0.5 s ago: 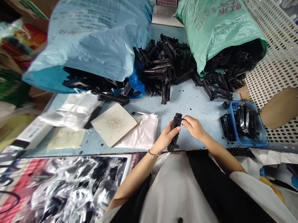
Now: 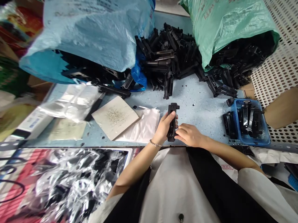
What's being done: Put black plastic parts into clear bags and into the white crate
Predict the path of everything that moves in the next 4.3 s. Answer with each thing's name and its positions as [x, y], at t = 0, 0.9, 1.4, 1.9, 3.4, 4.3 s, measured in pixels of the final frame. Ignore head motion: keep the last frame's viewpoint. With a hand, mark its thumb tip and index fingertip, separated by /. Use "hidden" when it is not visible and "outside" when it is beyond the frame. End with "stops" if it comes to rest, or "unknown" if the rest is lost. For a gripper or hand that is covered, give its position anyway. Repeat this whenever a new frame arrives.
black plastic part: [172, 122] [193, 126] stops
black plastic part: hidden [176, 109] [177, 118] [168, 121] [182, 130] [182, 130]
black plastic part: hidden hidden [175, 89] [175, 89] [172, 114] [174, 125]
left hand: [176, 113]/[175, 116] [162, 100]/[174, 99] [182, 108]/[179, 112] [176, 123]/[160, 108] [173, 109]/[168, 97] [197, 83]/[195, 81]
right hand: [174, 139]/[179, 140] [178, 102]/[172, 116] [184, 100]/[184, 109] [174, 132]/[177, 139] [176, 112]/[174, 101] [251, 116]/[252, 111]

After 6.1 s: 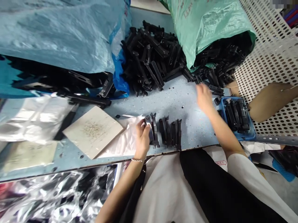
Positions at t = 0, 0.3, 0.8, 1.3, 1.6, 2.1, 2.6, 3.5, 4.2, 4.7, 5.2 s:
black plastic part: [215, 89] [209, 84] [167, 122] [158, 122] [166, 126] [157, 131] hidden hidden [157, 132] stops
black plastic part: hidden hidden [199, 85] [199, 85] [199, 85] [201, 82] [166, 117] [158, 140] [153, 154] [153, 135] [137, 147]
clear plastic bag: hidden hidden hidden hidden hidden hidden hidden hidden hidden [137, 132] [133, 138]
right hand: [191, 93]/[189, 95] [204, 90]/[207, 79] [175, 114]/[175, 104] [165, 140]/[165, 132] [164, 147]/[165, 139] [200, 85]/[203, 85] [178, 120]/[177, 108] [172, 132]/[175, 133] [176, 139]/[167, 131] [167, 144]/[164, 136] [153, 140]/[148, 148]

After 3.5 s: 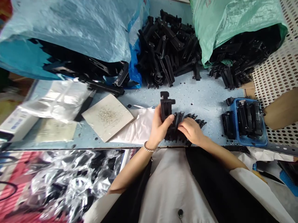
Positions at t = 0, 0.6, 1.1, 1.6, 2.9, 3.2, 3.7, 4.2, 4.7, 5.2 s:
black plastic part: hidden [169, 126] [169, 126] [169, 126] [169, 126] [164, 124] [133, 147] [109, 154] [52, 183] [25, 210]
black plastic part: [169, 134] [162, 147] [163, 129] [146, 138] hidden hidden hidden hidden hidden hidden
clear plastic bag: hidden hidden [146, 124] [142, 129] hidden hidden hidden hidden hidden hidden
clear plastic bag: hidden hidden hidden hidden hidden [142, 125] [144, 128] [138, 131] [77, 167] [55, 194]
right hand: [180, 128]/[183, 130] [183, 136]/[176, 126] [174, 139]/[172, 131] [161, 133]/[155, 140] [171, 123]/[162, 122] [173, 105]/[167, 108] [160, 140]/[160, 142] [153, 138]/[157, 141] [174, 123]/[166, 121] [184, 114]/[176, 114]

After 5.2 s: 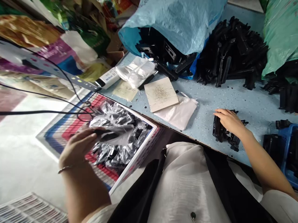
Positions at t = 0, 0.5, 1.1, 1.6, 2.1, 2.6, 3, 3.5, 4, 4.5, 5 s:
black plastic part: [236, 125] [236, 125] [236, 125] [236, 125] [236, 125] [236, 125] [228, 125] [206, 119] [195, 119] [106, 128] hidden
black plastic part: [217, 127] [218, 128] [213, 116] [189, 122] [198, 118] [113, 131] hidden hidden hidden hidden hidden
clear plastic bag: hidden hidden [183, 111] [182, 114] [190, 114] [119, 133] hidden hidden hidden hidden hidden
clear plastic bag: hidden hidden hidden hidden hidden hidden [183, 112] [182, 115] [187, 116] [110, 129] hidden
left hand: [102, 131]/[102, 131] [142, 124]/[140, 125] [178, 110]/[179, 110] [173, 115]/[180, 106] [187, 136]/[199, 128] [120, 131]/[117, 130] [176, 121]/[176, 121] [178, 112]/[178, 111] [193, 137]/[205, 128] [116, 129]/[118, 128] [182, 120]/[182, 119]
right hand: [223, 118]/[214, 115] [222, 117]/[215, 116] [208, 124]/[206, 127] [190, 127]/[188, 130] [193, 127]/[193, 131] [232, 119]/[222, 112] [231, 116]/[224, 113] [201, 130]/[200, 132] [192, 128]/[194, 131] [232, 124]/[225, 118] [241, 128]/[234, 125]

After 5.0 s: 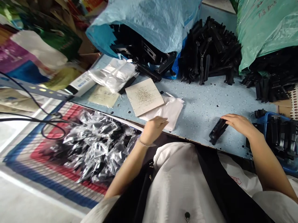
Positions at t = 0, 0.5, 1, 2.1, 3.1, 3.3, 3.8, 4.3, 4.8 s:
black plastic part: [218, 130] [186, 117] [182, 118] [178, 119] hidden hidden hidden hidden hidden
black plastic part: hidden hidden hidden [208, 69] [207, 69] [201, 80] [211, 118] [209, 111] [207, 109]
left hand: [169, 120]/[169, 120] [164, 114]/[167, 112] [159, 116]/[165, 112] [170, 131]/[180, 119] unknown
right hand: [225, 121]/[219, 119] [192, 127]/[191, 129] [186, 125]/[185, 126] [180, 127]/[179, 128] [202, 75]/[204, 75] [197, 89]/[201, 89] [209, 108]/[209, 107] [198, 131]/[199, 130] [200, 131]/[201, 135]

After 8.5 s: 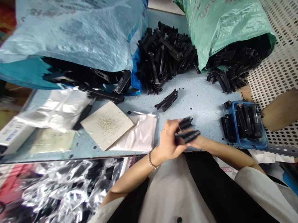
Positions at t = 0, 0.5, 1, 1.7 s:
black plastic part: [187, 136] [169, 121] [170, 122] [179, 138]
black plastic part: [167, 100] [167, 100] [167, 100] [169, 109]
left hand: [183, 130]/[175, 117] [173, 119]/[170, 114] [172, 118]/[170, 116] [174, 111]/[174, 109]
right hand: [178, 129]/[180, 139] [177, 132]/[178, 141] [176, 119]/[177, 125] [175, 119]/[178, 118]

